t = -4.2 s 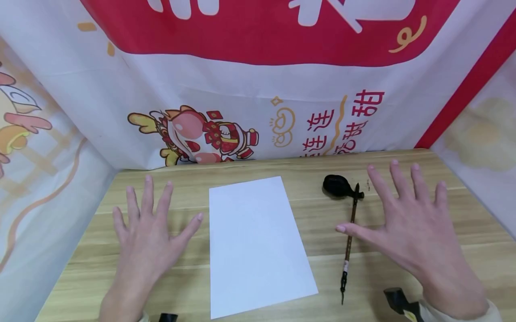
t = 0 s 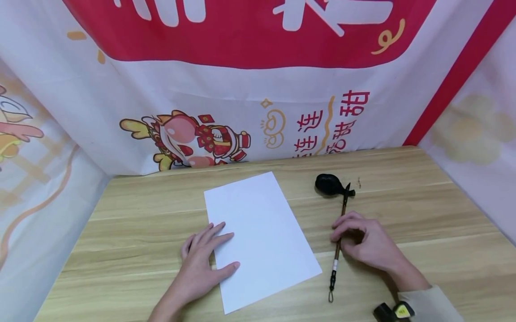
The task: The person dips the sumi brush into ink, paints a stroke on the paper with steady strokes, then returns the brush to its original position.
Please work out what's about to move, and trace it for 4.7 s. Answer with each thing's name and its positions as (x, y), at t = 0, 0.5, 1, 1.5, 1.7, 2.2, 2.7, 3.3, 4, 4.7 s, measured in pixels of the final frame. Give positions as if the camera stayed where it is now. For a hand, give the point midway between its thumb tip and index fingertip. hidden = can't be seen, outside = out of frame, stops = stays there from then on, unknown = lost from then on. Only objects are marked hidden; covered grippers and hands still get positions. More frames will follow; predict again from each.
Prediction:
brown calligraphy brush: (339, 236) (340, 234) (349, 221) (361, 186) (355, 182) (357, 171) (362, 168) (363, 166) (365, 166) (376, 160)
right hand: (334, 243) (334, 239) (346, 221) (354, 188) (350, 183) (357, 171) (362, 165) (363, 158) (374, 151) (388, 147)

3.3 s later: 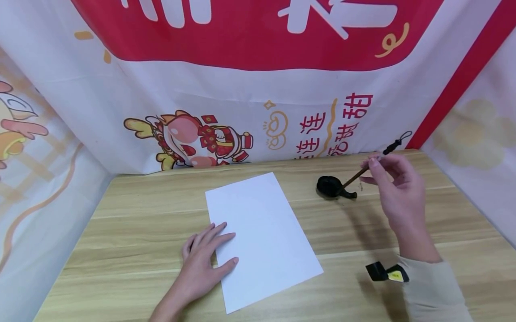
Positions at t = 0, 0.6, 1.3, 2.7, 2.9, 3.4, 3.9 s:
brown calligraphy brush: (365, 168) (368, 168) (378, 163) (371, 165) stops
right hand: (365, 160) (376, 154) (390, 150) (380, 152) stops

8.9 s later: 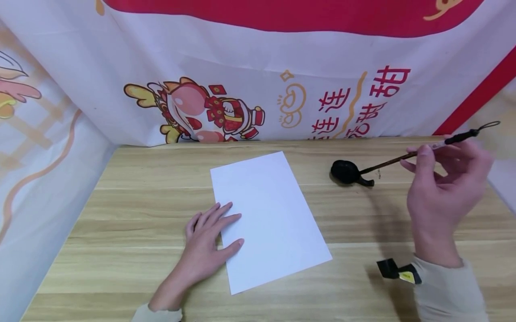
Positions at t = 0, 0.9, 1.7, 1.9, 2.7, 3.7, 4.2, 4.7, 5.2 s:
brown calligraphy brush: (407, 156) (414, 160) (368, 158) (315, 154) (268, 150) (252, 159) (245, 162) (243, 165) (241, 168)
right hand: (432, 140) (440, 146) (381, 145) (330, 139) (278, 135) (258, 145) (250, 150) (246, 152) (243, 154)

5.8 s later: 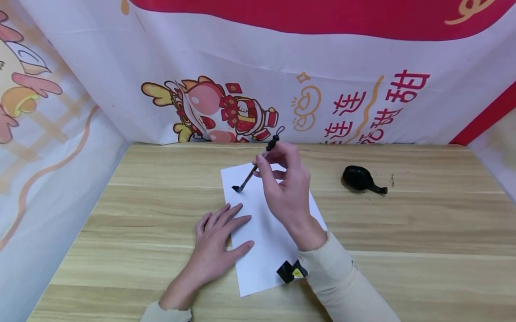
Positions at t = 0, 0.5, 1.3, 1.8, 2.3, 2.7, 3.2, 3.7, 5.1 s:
brown calligraphy brush: (256, 166) (255, 167) (256, 168) (257, 168) (261, 166) (264, 165) (270, 163) (276, 161) (296, 154)
right hand: (258, 152) (257, 152) (255, 156) (258, 154) (261, 152) (263, 151) (270, 149) (277, 146) (299, 138)

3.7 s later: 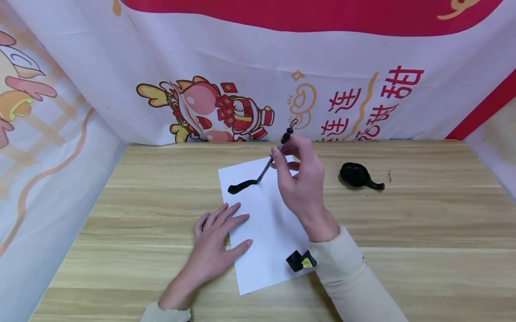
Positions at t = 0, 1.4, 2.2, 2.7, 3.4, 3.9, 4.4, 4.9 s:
brown calligraphy brush: (272, 159) (292, 152) (294, 151) stops
right hand: (273, 144) (294, 136) (298, 135) stops

